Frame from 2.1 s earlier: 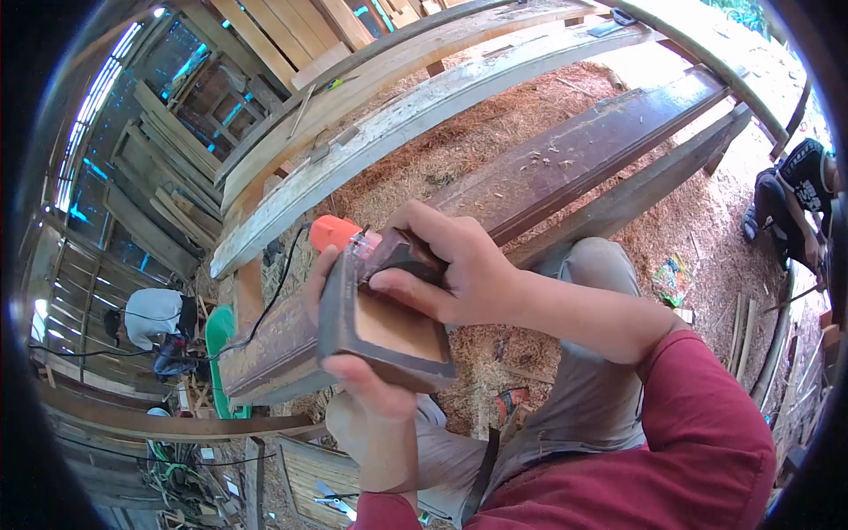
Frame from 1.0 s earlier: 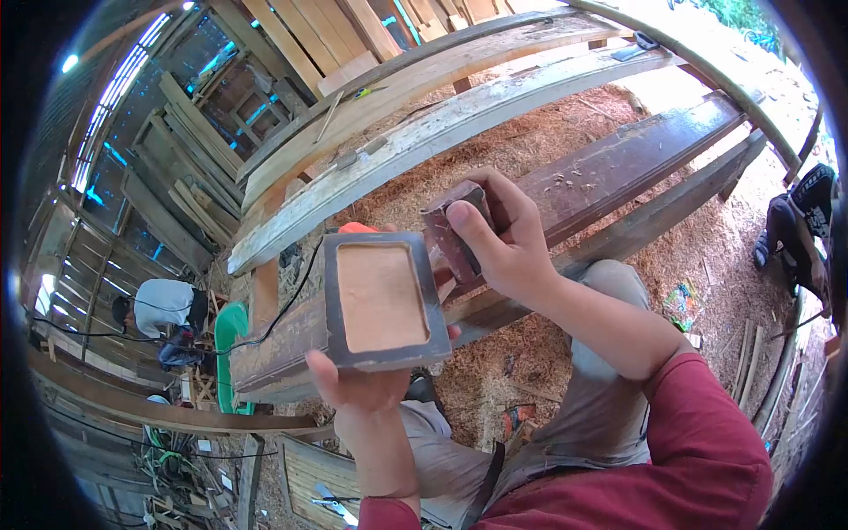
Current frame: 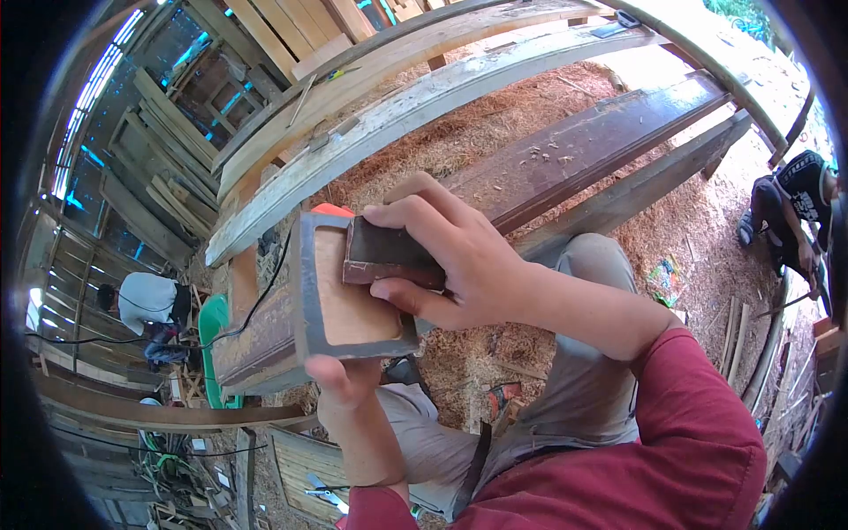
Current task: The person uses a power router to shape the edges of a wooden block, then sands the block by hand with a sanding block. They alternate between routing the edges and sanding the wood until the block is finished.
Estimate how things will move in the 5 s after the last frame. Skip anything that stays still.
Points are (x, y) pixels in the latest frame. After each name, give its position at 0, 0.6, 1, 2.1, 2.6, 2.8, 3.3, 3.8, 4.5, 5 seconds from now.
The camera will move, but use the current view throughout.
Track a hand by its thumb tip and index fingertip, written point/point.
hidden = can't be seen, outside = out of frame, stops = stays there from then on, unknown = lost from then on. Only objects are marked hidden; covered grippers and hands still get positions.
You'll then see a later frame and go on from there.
dark wooden block with light rectangular recess: (350, 291) (345, 296) (332, 292) (352, 306) (355, 311) (348, 312) (346, 311) (352, 311) (328, 296) (319, 302)
reddish-brown sanding block: (391, 254) (387, 267) (380, 302) (382, 268) (385, 268) (386, 295) (387, 295) (388, 280) (428, 206) (409, 269)
left hand: (284, 404)/(325, 233) (269, 359)/(317, 230) (275, 304)/(311, 242) (288, 332)/(312, 236) (266, 348)/(309, 237) (278, 330)/(311, 238) (279, 356)/(303, 230) (258, 354)/(307, 245) (243, 382)/(274, 274) (249, 419)/(244, 301)
right hand: (384, 290)/(378, 216) (379, 314)/(379, 263) (376, 333)/(369, 279) (380, 320)/(364, 255) (381, 318)/(363, 260) (390, 347)/(368, 295) (384, 339)/(365, 281) (382, 315)/(367, 262) (444, 246)/(437, 177) (400, 312)/(399, 239)

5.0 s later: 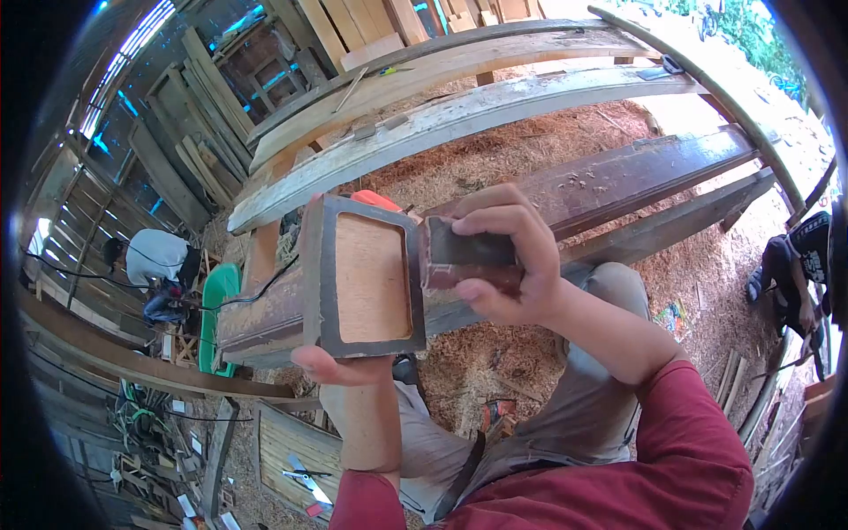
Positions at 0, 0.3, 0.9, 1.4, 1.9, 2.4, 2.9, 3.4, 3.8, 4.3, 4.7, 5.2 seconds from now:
dark wooden block with light rectangular recess: (364, 276) (364, 283) (350, 279) (331, 288) (328, 284) (352, 225) (335, 222) (342, 276) (350, 300) (339, 300) (339, 300) (361, 287)
reddish-brown sanding block: (469, 254) (443, 281) (469, 221) (453, 217) (455, 211) (499, 160) (482, 175) (437, 258) (448, 294) (405, 307) (392, 297) (405, 272)
left hand: (268, 379)/(285, 262) (291, 369)/(300, 230) (275, 366)/(267, 274) (277, 405)/(295, 268) (274, 412)/(278, 228) (273, 274)/(344, 183) (272, 290)/(286, 199) (288, 398)/(272, 221) (388, 460)/(261, 291) (390, 343)/(254, 298) (405, 409)/(260, 287) (412, 394)/(288, 271)
right hand: (453, 293)/(466, 225) (430, 324)/(435, 260) (516, 237)/(483, 182) (492, 202)/(455, 186) (491, 217)/(447, 188) (525, 166)/(496, 121) (489, 227)/(497, 144) (445, 305)/(430, 227) (448, 346)/(430, 263) (433, 354)/(393, 282) (430, 367)/(385, 266) (439, 342)/(402, 239)

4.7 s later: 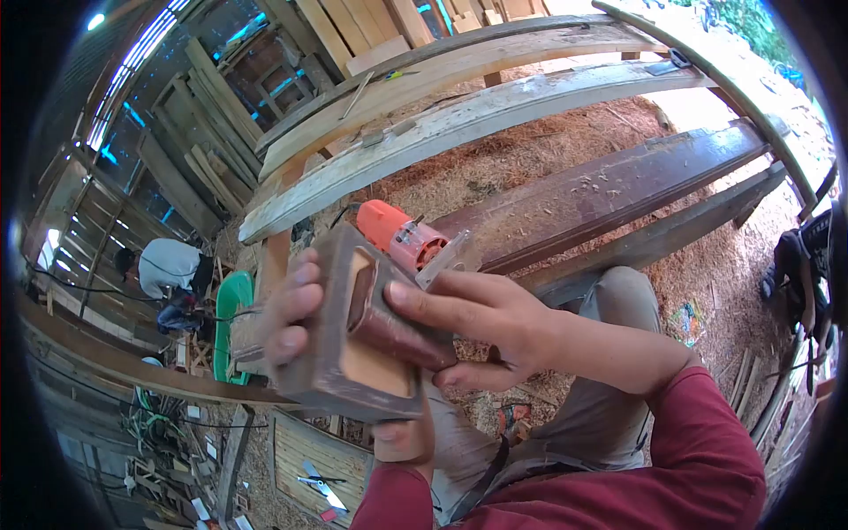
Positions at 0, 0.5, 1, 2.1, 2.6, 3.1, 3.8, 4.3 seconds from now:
dark wooden block with light rectangular recess: (344, 331) (367, 317) (348, 300) (355, 286) (329, 286) (349, 293) (343, 278) (350, 271)
reddish-brown sanding block: (400, 322) (413, 296) (415, 303) (421, 311) (433, 284) (493, 176) (493, 180) (485, 183)
left hand: (413, 437)/(264, 319) (420, 423)/(292, 301) (370, 417)/(273, 273) (358, 356)/(317, 253) (287, 362)/(275, 249) (295, 384)/(271, 253) (271, 325)/(284, 235) (284, 274)/(316, 211)
right hand: (441, 390)/(392, 291) (449, 366)/(408, 263) (456, 359)/(412, 267) (462, 369)/(415, 274) (479, 339)/(427, 250) (547, 182)/(489, 163) (545, 177)/(482, 171) (538, 177)/(476, 177)

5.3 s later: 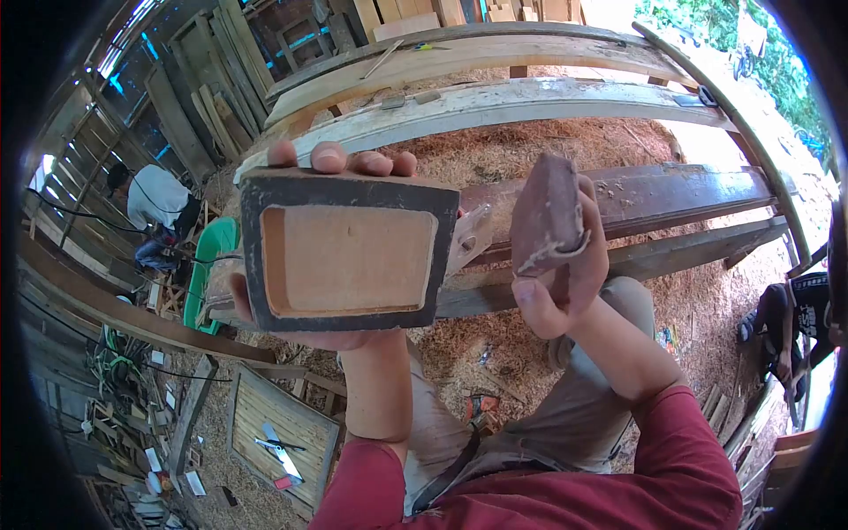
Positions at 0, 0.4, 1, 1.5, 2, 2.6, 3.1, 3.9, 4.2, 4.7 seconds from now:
dark wooden block with light rectangular recess: (348, 252) (339, 273) (366, 291) (383, 296) (404, 280) (392, 270) (392, 258) (419, 255) (417, 255) (405, 255)
reddish-brown sanding block: (550, 216) (544, 249) (511, 355) (504, 350) (604, 262) (508, 258) (497, 255) (503, 281) stops
left hand: (229, 302)/(273, 138) (236, 381)/(239, 184) (316, 445)/(257, 265) (349, 432)/(304, 264) (420, 371)/(360, 234) (369, 460)/(307, 201) (337, 425)/(325, 163) (394, 436)/(329, 171) (382, 453)/(321, 177) (372, 430)/(326, 184)
right hand: (520, 279)/(551, 170) (549, 315)/(528, 200) (543, 399)/(484, 302) (541, 392)/(480, 297) (599, 332)/(501, 253) (551, 277)/(490, 228) (537, 265)/(489, 235) (526, 299)/(503, 261) (527, 300)/(506, 261) (533, 297)/(495, 255)

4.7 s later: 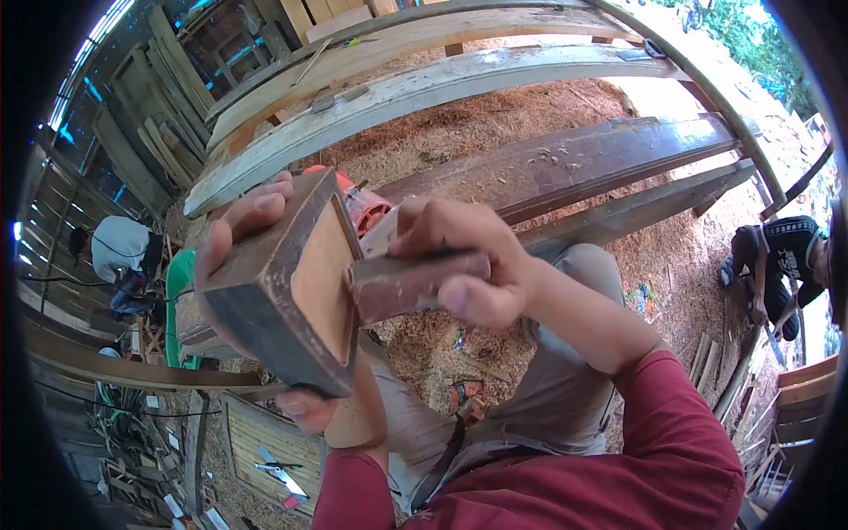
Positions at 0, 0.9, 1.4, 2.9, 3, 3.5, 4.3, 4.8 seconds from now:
dark wooden block with light rectangular recess: (289, 281) (285, 284) (294, 289) (276, 268) (275, 267) (267, 275) (300, 301) (314, 290)
reddish-brown sanding block: (417, 282) (416, 261) (424, 286) (405, 201) (400, 201) (389, 228) (409, 260) (419, 250)
left hand: (302, 456)/(200, 228) (290, 471)/(190, 224) (317, 490)/(201, 232) (204, 370)/(201, 180) (192, 346)/(200, 186) (215, 383)/(189, 193) (349, 495)/(183, 283) (344, 477)/(185, 285)
right hand: (447, 298)/(409, 254) (441, 273)/(411, 235) (454, 305)/(428, 265) (422, 238)/(403, 175) (412, 240)/(396, 182) (403, 264)/(374, 225) (420, 297)/(395, 244) (416, 279)/(416, 219)

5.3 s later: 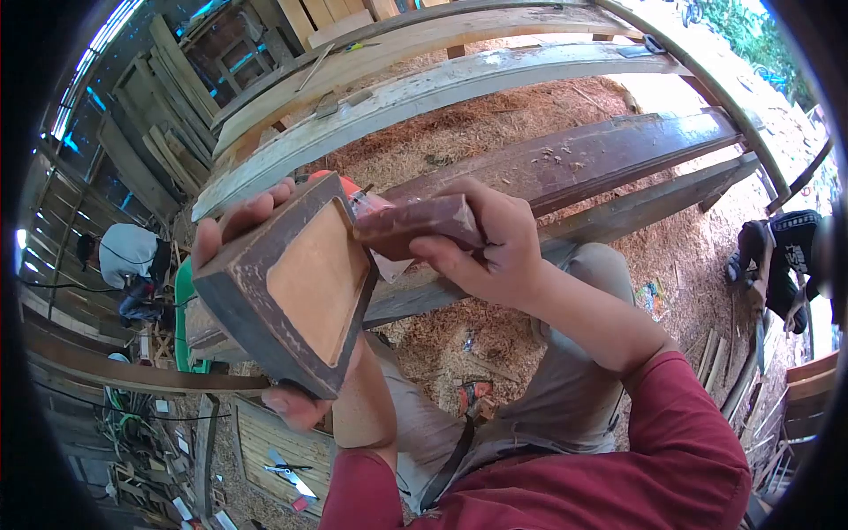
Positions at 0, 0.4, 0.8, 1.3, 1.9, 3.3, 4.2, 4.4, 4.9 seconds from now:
dark wooden block with light rectangular recess: (292, 281) (274, 277) (272, 269) (274, 264) (268, 267) (283, 295) (312, 283) stops
reddish-brown sanding block: (417, 225) (418, 207) (427, 212) (427, 203) (410, 213) (410, 260) (422, 275) stops
left hand: (262, 433)/(194, 229) (224, 395)/(186, 213) (210, 367)/(194, 200) (208, 354)/(198, 196) (208, 363)/(192, 198) (296, 463)/(197, 252) (311, 453)/(235, 222) (297, 443)/(227, 225) (316, 447)/(228, 238)
right hand: (412, 253)/(431, 213) (421, 223)/(424, 198) (422, 217)/(421, 186) (410, 218)/(409, 185) (398, 243)/(397, 204) (420, 282)/(408, 239) (435, 299)/(421, 253) (430, 283)/(418, 248) (411, 287)/(411, 252)

